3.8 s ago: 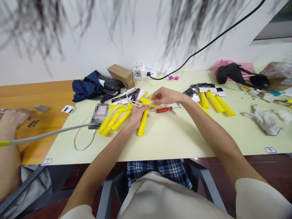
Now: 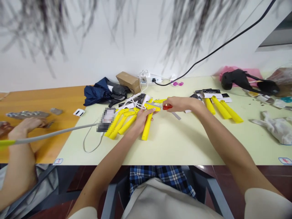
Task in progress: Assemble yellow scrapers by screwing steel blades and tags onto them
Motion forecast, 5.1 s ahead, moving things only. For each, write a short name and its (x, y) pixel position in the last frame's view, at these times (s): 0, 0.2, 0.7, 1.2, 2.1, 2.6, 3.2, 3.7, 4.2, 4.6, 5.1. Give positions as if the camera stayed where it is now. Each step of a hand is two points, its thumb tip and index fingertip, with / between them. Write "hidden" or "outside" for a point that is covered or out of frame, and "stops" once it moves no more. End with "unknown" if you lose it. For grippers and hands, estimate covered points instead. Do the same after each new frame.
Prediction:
yellow scraper: (149, 120) (149, 119) (149, 123) (149, 125) (147, 126) (154, 121) (160, 113) (156, 120) stops
red-handled screwdriver: (170, 106) (174, 96) (167, 106) (166, 110) (164, 113) (173, 108) (175, 94) (169, 102) (171, 101) (172, 99) (174, 98)
steel blade: (154, 105) (154, 104) (160, 113) (157, 119) (152, 126) (156, 122) (158, 98) (159, 104) stops
left hand: (156, 109)/(151, 107) (157, 109)/(152, 107) (159, 119)/(158, 111) (154, 125)/(158, 119) (148, 130)/(153, 123) (151, 125)/(155, 114) (153, 106)/(154, 106) (157, 108)/(155, 109) (158, 108)/(158, 108) stops
right hand: (168, 112)/(166, 111) (169, 101)/(167, 101) (166, 105)/(155, 110) (159, 116)/(155, 118) (157, 119)/(151, 122) (164, 113)/(155, 118) (166, 102)/(168, 102) (164, 110)/(172, 104) (167, 109)/(171, 110) (169, 107)/(170, 107) (173, 108)/(170, 107)

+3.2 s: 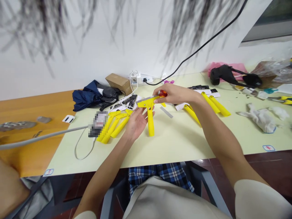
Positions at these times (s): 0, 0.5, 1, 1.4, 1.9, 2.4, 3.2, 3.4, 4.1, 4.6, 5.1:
yellow scraper: (150, 114) (148, 120) (148, 120) (148, 121) (149, 121) (147, 122) (151, 126) stops
red-handled screwdriver: (163, 94) (159, 101) (162, 101) (163, 99) (164, 98) (164, 100) (160, 87) (159, 88) (156, 93) (159, 93) (160, 96)
steel blade: (147, 99) (149, 105) (151, 105) (151, 105) (152, 105) (153, 107) hidden hidden hidden hidden hidden
left hand: (143, 107)/(144, 107) (148, 108)/(147, 110) (149, 109)/(149, 108) (149, 108)/(150, 109) (151, 108)/(149, 110) (151, 110)/(150, 111) (156, 117)/(153, 117) stops
right hand: (155, 102)/(157, 102) (155, 110)/(163, 103) (158, 109)/(162, 110) (160, 107)/(161, 107) (163, 107)/(161, 107) (163, 109)/(161, 109) (150, 74)/(156, 73) (151, 76)/(148, 79) (148, 83)/(154, 81) (152, 85)/(159, 82) (157, 92)/(164, 82)

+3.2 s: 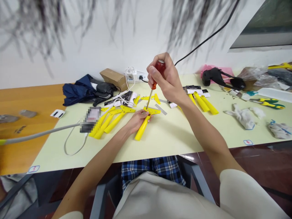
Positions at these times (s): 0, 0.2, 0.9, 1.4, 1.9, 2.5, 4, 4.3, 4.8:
red-handled screwdriver: (156, 80) (155, 82) (152, 87) (154, 87) (156, 89) (152, 88) (153, 86) stops
right hand: (146, 67)/(152, 68) (147, 70)/(144, 74) (144, 77)/(150, 76) (148, 80)/(154, 77) (153, 86)/(159, 78) (142, 82)/(146, 78) (145, 86)/(143, 69) (147, 88)/(143, 67) (146, 89)/(140, 68)

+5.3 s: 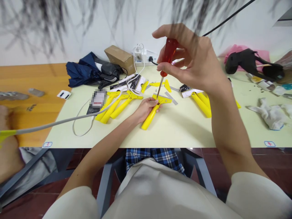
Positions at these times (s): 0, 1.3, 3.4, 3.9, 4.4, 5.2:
red-handled screwdriver: (166, 68) (168, 65) (170, 65) (173, 64) (167, 67) (169, 66)
right hand: (162, 69)/(152, 37) (163, 79)/(159, 36) (163, 69)/(159, 45) (165, 77)/(167, 42) (162, 78)/(159, 44) (165, 74)/(163, 41)

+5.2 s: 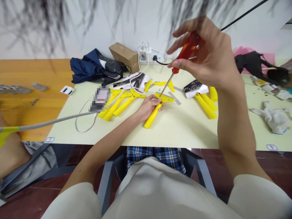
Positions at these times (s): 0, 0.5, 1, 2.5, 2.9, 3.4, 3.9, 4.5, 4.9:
red-handled screwdriver: (179, 64) (181, 65) (177, 65) (176, 66) (177, 66) (175, 65) (175, 65) (173, 64) (172, 63)
right hand: (174, 73)/(174, 39) (172, 65)/(172, 39) (170, 70)/(169, 34) (171, 68)/(171, 38) (170, 68)/(171, 38) (167, 70)/(166, 41) (166, 70)/(171, 50) unknown

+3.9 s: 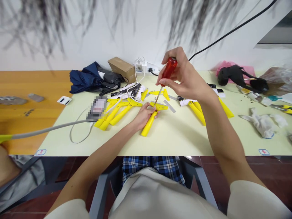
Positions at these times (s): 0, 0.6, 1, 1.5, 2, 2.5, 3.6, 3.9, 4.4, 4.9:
red-handled screwdriver: (165, 79) (164, 78) (163, 78) (163, 76) (172, 71) (172, 72) (171, 73) (170, 75) stops

